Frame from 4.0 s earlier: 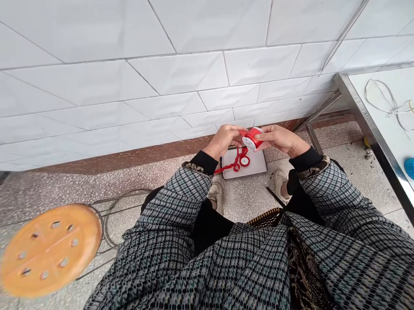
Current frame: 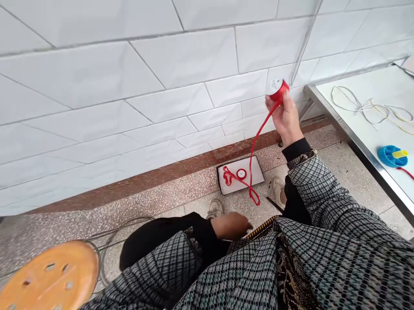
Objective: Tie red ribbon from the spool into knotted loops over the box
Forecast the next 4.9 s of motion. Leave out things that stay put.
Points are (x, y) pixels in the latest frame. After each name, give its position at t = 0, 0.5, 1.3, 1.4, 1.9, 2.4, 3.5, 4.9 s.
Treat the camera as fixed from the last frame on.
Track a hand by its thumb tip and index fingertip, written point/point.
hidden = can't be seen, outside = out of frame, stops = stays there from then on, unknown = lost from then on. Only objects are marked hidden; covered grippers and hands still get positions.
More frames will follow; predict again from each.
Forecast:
white spool wound with red ribbon: (278, 90) (232, 113) (235, 120) (236, 122) (239, 127) (241, 131) (243, 146) (250, 156)
length of red satin ribbon: (252, 153) (249, 156) (247, 160) (247, 163) (244, 164) (244, 168) (233, 174) (230, 169)
left hand: (250, 229)/(252, 234) (238, 128)/(239, 130) (243, 130)/(240, 132) (243, 131)/(243, 134) (244, 134)/(247, 137) (246, 143)/(244, 152) (239, 151)/(234, 157) (228, 152)/(235, 152)
right hand: (285, 88)/(272, 87) (232, 119)/(229, 122) (234, 119)/(238, 127) (233, 119)/(239, 128) (239, 121)/(238, 124) (244, 124)/(240, 127) (242, 136)/(242, 142) (242, 153)/(252, 158)

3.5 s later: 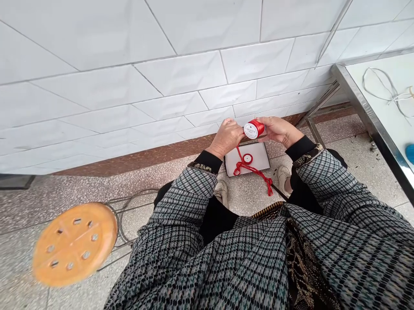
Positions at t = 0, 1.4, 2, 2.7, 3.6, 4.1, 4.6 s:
white spool wound with red ribbon: (254, 129) (259, 140) (255, 141) (249, 138) (248, 131) (248, 127) (277, 81)
length of red satin ribbon: (241, 157) (239, 151) (238, 156) (240, 160) (240, 163) (247, 168) (275, 140)
left hand: (249, 134)/(243, 139) (238, 133)/(245, 134) (235, 133)/(245, 130) (238, 132)/(245, 125) (242, 136)/(245, 136) (251, 136)/(253, 135) (260, 181)/(262, 181)
right hand: (254, 118)/(253, 124) (252, 136)/(261, 142) (250, 137)/(257, 145) (245, 133)/(249, 143) unknown

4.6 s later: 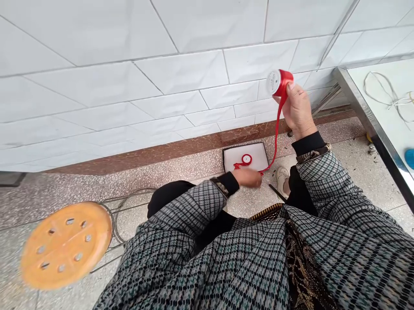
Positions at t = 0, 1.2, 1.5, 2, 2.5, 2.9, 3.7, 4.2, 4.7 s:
white spool wound with red ribbon: (280, 83) (252, 103) (254, 103) (255, 107) (259, 102) (255, 110) (257, 112) (254, 126) (254, 128)
length of red satin ribbon: (276, 142) (256, 143) (255, 141) (253, 144) (256, 142) (259, 146) (246, 149) (238, 156) (238, 158)
left hand: (260, 182)/(262, 183) (257, 119)/(252, 119) (258, 123)/(254, 132) (261, 133)/(245, 139) (260, 134)/(256, 138) (263, 140)/(259, 146) (255, 138)/(252, 137) (243, 135)/(244, 138) (246, 137)/(245, 139)
right hand: (290, 79)/(271, 86) (251, 103)/(252, 112) (252, 102)/(253, 112) (253, 98)/(255, 111) (257, 93)/(259, 107) (255, 101)/(256, 108) (259, 105)/(259, 107) (256, 119)/(253, 119) (255, 122)/(253, 122)

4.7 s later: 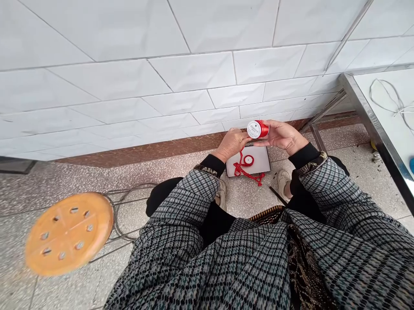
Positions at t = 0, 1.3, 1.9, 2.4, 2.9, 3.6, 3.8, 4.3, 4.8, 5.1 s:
white spool wound with red ribbon: (257, 129) hidden (272, 160) (272, 159) (266, 152) (260, 145) (254, 144) (244, 141) (242, 142) (239, 142)
length of red satin ribbon: (241, 158) (248, 163) (247, 164) (246, 162) (237, 153) (225, 153) (232, 157) (231, 160) (231, 156) (217, 152)
left hand: (249, 138)/(248, 140) (257, 154)/(268, 154) (264, 148)/(257, 160) (249, 162)/(250, 164) (239, 145)/(238, 143) (237, 137)/(233, 140) (246, 141)/(242, 142) (236, 136)/(235, 138) (232, 131)/(230, 133) (217, 120)/(213, 129)

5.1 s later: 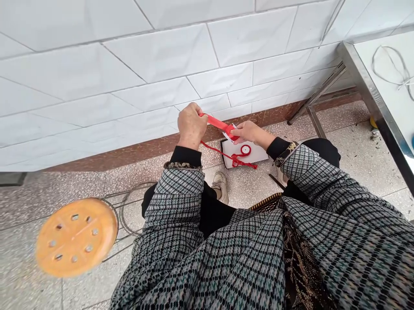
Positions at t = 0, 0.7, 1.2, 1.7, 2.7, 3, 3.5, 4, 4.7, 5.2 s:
white spool wound with red ribbon: (232, 133) (238, 131) (236, 125) (250, 86) (233, 85) (235, 86) (239, 100) (242, 89) outside outside
length of red satin ribbon: (209, 146) (234, 157) (240, 160) (254, 138) (240, 132) (241, 134) (233, 137) (239, 136) (258, 133) outside
left hand: (204, 110)/(201, 121) (234, 132)/(236, 134) (240, 138)/(243, 140) unknown
right hand: (228, 132)/(232, 137) (234, 131)/(236, 134) (235, 124)/(240, 126) (246, 89)/(242, 91) (232, 90)/(234, 100) (232, 89)/(233, 97) (236, 94)/(240, 102) (241, 77)/(243, 94) outside unknown

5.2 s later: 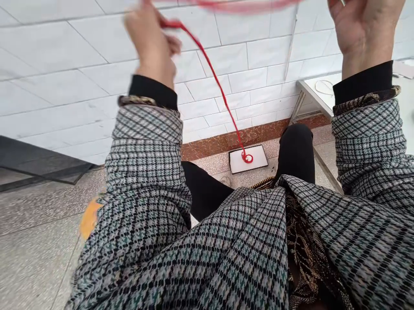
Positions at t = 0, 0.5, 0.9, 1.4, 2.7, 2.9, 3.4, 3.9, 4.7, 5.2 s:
white spool wound with red ribbon: (266, 43) (273, 49) (237, 66) (231, 91) (243, 105) (243, 106) (248, 108) (248, 110) (247, 116) (252, 107)
length of red satin ribbon: (188, 33) (276, 117) (249, 110) (234, 117) (240, 130) (241, 131) (242, 130) (240, 135) (242, 135) (249, 128)

